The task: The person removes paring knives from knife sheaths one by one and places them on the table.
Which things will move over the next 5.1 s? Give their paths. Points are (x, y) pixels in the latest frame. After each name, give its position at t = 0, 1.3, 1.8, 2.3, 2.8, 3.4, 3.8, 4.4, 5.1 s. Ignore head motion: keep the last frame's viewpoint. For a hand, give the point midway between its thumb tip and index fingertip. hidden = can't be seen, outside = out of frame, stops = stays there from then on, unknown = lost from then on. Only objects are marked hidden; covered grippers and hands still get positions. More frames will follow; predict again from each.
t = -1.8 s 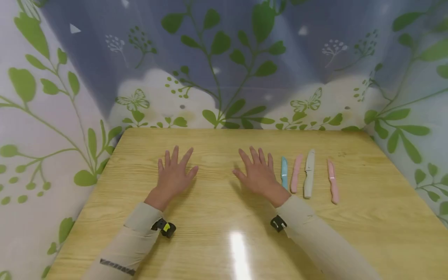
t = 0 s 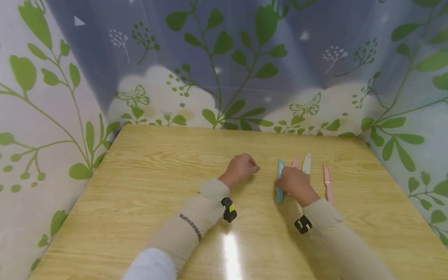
paring knife with blue handle: (280, 187) (269, 174) (263, 165) (256, 158) (254, 154) (245, 154) (239, 156) (240, 161) (240, 160)
blue knife sheath: (281, 169) (256, 159) (243, 157) (234, 157) (232, 158) (223, 158) (219, 161) (220, 166) (215, 167)
left hand: (256, 166) (258, 161) (245, 156) (235, 155) (226, 157) (218, 157) (215, 160) (215, 165) (211, 167)
right hand: (278, 182) (263, 174) (258, 169) (255, 164) (257, 156) (251, 157) (247, 159) (247, 163) (248, 164)

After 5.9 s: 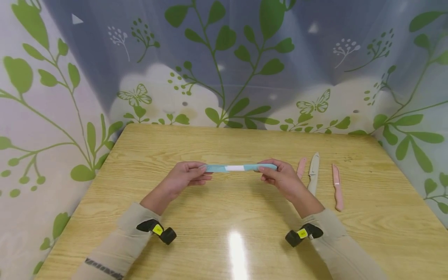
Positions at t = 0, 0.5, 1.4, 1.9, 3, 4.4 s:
paring knife with blue handle: (247, 167) (250, 167) (252, 163) (241, 174) (219, 179) (193, 194)
blue knife sheath: (213, 169) (201, 169) (200, 172) (203, 174) (198, 183) (178, 191)
left hand: (209, 167) (198, 165) (202, 167) (205, 170) (198, 176) (181, 187)
right hand: (258, 164) (260, 163) (246, 166) (235, 176) (216, 179) (191, 192)

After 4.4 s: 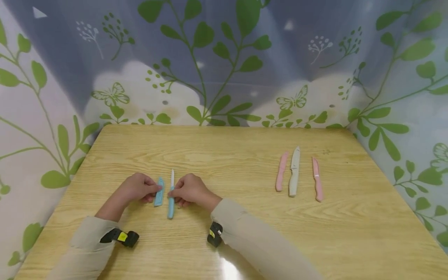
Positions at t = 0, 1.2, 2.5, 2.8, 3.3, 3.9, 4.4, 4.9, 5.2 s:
blue knife sheath: (160, 192) (163, 193) hidden (165, 200) stops
paring knife with pink handle: (281, 174) (281, 174) (281, 174) hidden hidden hidden (279, 175) (273, 173) (267, 171)
pink knife sheath: (283, 161) (283, 161) (283, 161) (283, 161) (283, 161) (283, 161) (278, 162) (267, 158) (261, 157)
left hand: (164, 188) (164, 185) (220, 164) (234, 164) (249, 166) (261, 170) (263, 172) (265, 168) (259, 163)
right hand: (175, 192) (177, 191) (242, 172) (252, 174) (266, 173) (273, 178) (277, 180) (274, 177) (268, 176)

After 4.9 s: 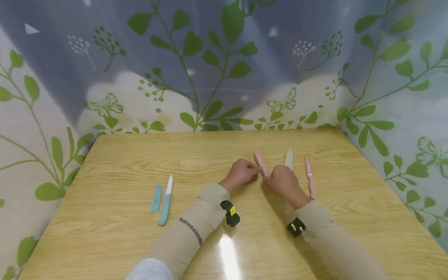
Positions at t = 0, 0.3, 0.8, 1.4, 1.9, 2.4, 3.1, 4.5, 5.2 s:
paring knife with pink handle: (266, 173) (259, 172) (251, 169) (240, 171) (230, 172) (224, 173) (218, 173) stops
pink knife sheath: (260, 159) (253, 159) (244, 153) (233, 153) (219, 158) (206, 166) (199, 171) (198, 178) (199, 175)
left hand: (258, 170) (252, 165) (244, 157) (233, 156) (218, 154) (203, 159) (195, 168) (196, 175) (196, 174)
right hand: (267, 177) (261, 177) (253, 176) (243, 178) (235, 179) (232, 176) (228, 171) stops

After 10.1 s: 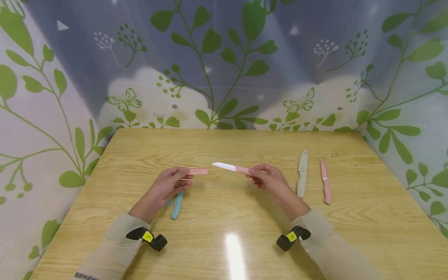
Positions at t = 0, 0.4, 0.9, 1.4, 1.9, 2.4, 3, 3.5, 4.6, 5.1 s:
paring knife with pink handle: (239, 169) (235, 169) (234, 166) (236, 165) (225, 172) (213, 180) (204, 191) (203, 195) stops
pink knife sheath: (196, 171) (195, 173) (194, 175) (196, 178) (194, 181) (193, 185) (191, 191) (192, 193) (193, 194) (193, 199)
left hand: (193, 169) (193, 170) (194, 170) (198, 173) (196, 173) (194, 179) (193, 185) (194, 186) (194, 185) (205, 166)
right hand: (249, 169) (245, 171) (239, 169) (233, 171) (225, 179) (213, 186) (205, 196) (204, 194) (204, 193) (203, 189)

